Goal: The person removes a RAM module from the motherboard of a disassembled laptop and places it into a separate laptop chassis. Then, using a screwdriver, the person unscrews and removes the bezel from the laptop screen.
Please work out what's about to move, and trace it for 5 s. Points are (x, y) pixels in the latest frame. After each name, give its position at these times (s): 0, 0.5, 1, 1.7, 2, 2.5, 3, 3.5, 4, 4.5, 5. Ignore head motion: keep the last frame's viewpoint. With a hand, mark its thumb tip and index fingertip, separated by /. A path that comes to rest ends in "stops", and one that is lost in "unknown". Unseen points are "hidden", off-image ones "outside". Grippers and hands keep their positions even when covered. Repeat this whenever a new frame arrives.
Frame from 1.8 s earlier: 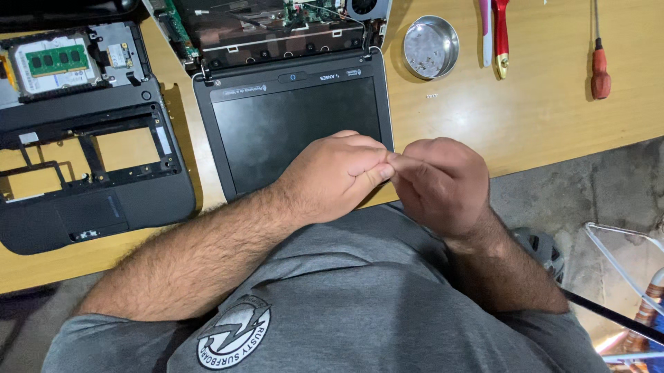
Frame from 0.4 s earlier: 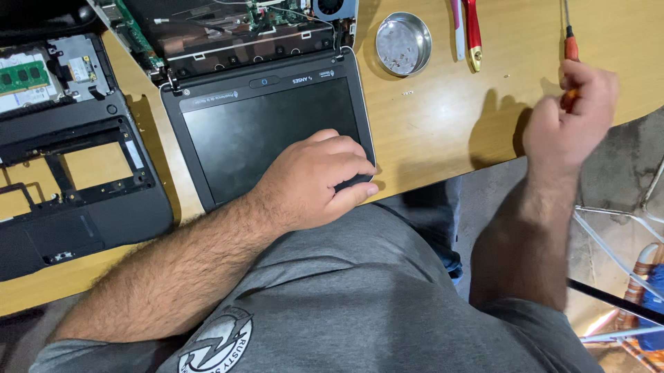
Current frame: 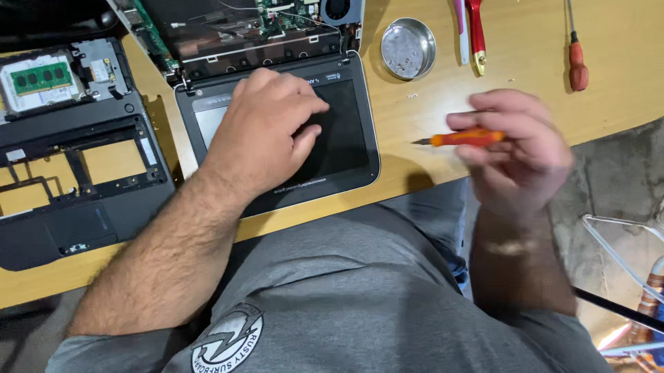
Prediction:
orange and red precision screwdriver: (462, 138) (364, 31) (359, 36) (352, 41) (353, 35) (346, 41) (345, 43) (343, 41) (347, 42) (348, 46) (351, 46)
left hand: (319, 132)/(327, 109) (327, 150)/(326, 101) (327, 152)/(320, 105) (326, 153)/(321, 103) (329, 155)/(322, 105) (329, 154)/(322, 104) (330, 153)/(323, 105) (329, 154)/(322, 105) (326, 157)/(326, 107) (244, 179)/(227, 137) (185, 199)/(143, 168)
right hand: (462, 145)/(482, 115) (352, 30)/(358, 5) (351, 35)/(355, 9) (351, 41)/(348, 15) (353, 30)/(360, 8) (370, 28)/(358, 36) (361, 33)/(355, 27) (353, 37)/(354, 27) (358, 34)/(360, 25) (354, 39)/(356, 35) (354, 36)/(360, 32)

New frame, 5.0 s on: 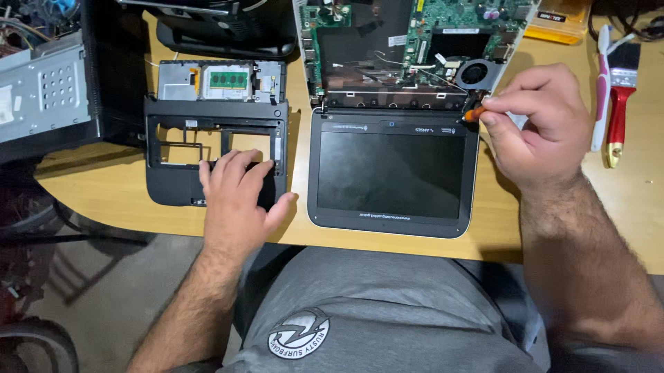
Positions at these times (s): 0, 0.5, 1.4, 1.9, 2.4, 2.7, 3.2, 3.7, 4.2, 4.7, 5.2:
orange and red precision screwdriver: (475, 113) (486, 104) (476, 118) (483, 114) (477, 114) (485, 105) (485, 103) (496, 106) (483, 124) hidden hidden
left hand: (289, 198)/(270, 164) (298, 190)/(280, 159) (478, 125)/(487, 82) (476, 124)/(492, 75) (475, 123)/(485, 76) (433, 121)/(450, 89) (427, 165)/(434, 139) (433, 159)/(437, 127) (438, 143)/(434, 136) (449, 153)/(450, 149) (448, 156)/(453, 151)
right hand: (481, 105)/(488, 103) (503, 98)/(499, 84) (472, 113)/(481, 103) (474, 118)/(483, 99) (475, 116)/(482, 101) (500, 99)/(490, 86) (490, 103)/(493, 83) (499, 104)/(518, 90) (499, 126)/(519, 113) (453, 150)/(448, 145) (515, 164)/(511, 158)

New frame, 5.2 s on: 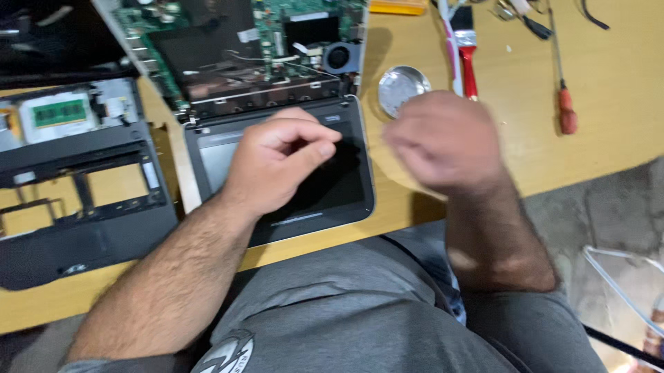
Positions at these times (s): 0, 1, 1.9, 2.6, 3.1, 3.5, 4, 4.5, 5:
orange and red precision screwdriver: hidden (534, 128) (567, 144) (206, 252) (216, 252) (215, 257) (211, 261) (209, 268) (213, 270)
left hand: (333, 147)/(336, 141) (342, 156)/(344, 152) (191, 152)/(191, 143) (214, 256)/(209, 253) stops
right hand: (394, 140)/(390, 134) (510, 121)/(512, 121) (547, 150)/(542, 125) (202, 265)/(184, 251) (209, 265)/(194, 255) (208, 270)/(193, 261) (206, 276)/(191, 264) (205, 279)/(182, 268) (203, 274)/(194, 273)

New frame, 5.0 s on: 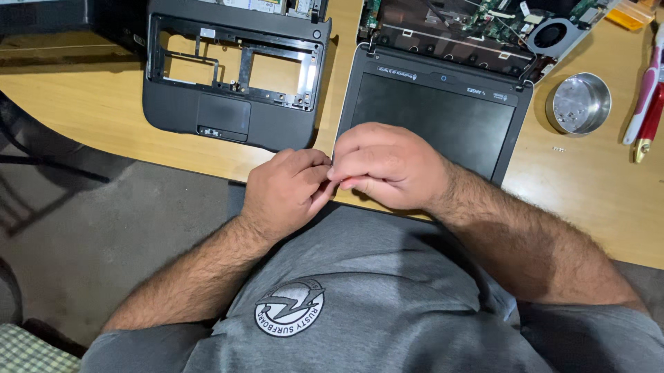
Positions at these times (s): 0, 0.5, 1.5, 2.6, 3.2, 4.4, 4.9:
orange and red precision screwdriver: (350, 183) hidden hidden (337, 173) hidden (350, 171) (355, 181)
left hand: (334, 174)/(329, 173) (338, 177)/(354, 162) (343, 170)/(323, 168) (311, 175)/(303, 171) (345, 178)/(352, 165) (365, 187)/(352, 163) (364, 180)/(335, 168)
right hand: (341, 182)/(330, 178) (349, 190)/(320, 195) (347, 180)/(334, 181) (348, 190)/(341, 176) (355, 170)/(340, 171) (354, 176)/(340, 168) (348, 197)/(341, 181)

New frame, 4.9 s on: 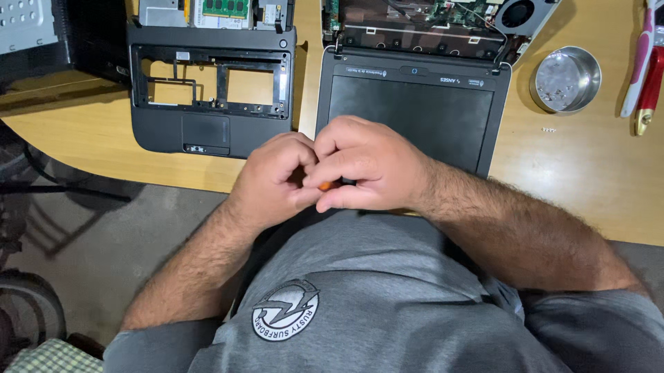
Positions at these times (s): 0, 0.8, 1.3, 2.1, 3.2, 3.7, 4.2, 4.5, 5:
orange and red precision screwdriver: (326, 185) (299, 170) (295, 168) (273, 140) (291, 122) (272, 121) (372, 101) (405, 106) (385, 93)
tiny silver screw: hidden hidden hidden (332, 142) (347, 125) hidden hidden hidden hidden
left hand: (338, 183)/(309, 174) (321, 176)/(315, 164) (322, 178)/(304, 162) (280, 146)/(256, 128) (303, 126)/(277, 111) (286, 132)/(261, 113) (391, 126)/(378, 93) (424, 126)/(412, 98) (404, 114)/(389, 85)
right hand: (315, 203)/(308, 187) (356, 132)/(332, 128) (347, 127)/(333, 127) (333, 151)/(334, 131) (340, 127)/(340, 124) (435, 133)/(421, 118) outside outside outside

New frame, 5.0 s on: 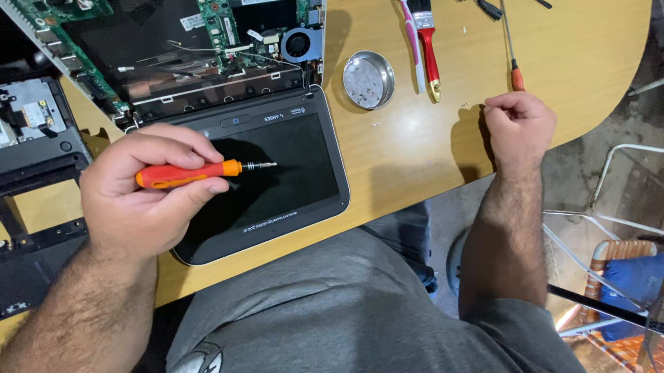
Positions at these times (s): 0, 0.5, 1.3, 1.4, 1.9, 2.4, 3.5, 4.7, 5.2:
right hand: (494, 110)/(487, 102) (489, 112)/(480, 106) (486, 105)/(477, 92) (480, 101)/(470, 90) (487, 103)/(472, 99) (491, 107)/(470, 96) (484, 109)/(471, 104) (484, 110)/(468, 93) (489, 110)/(467, 93)

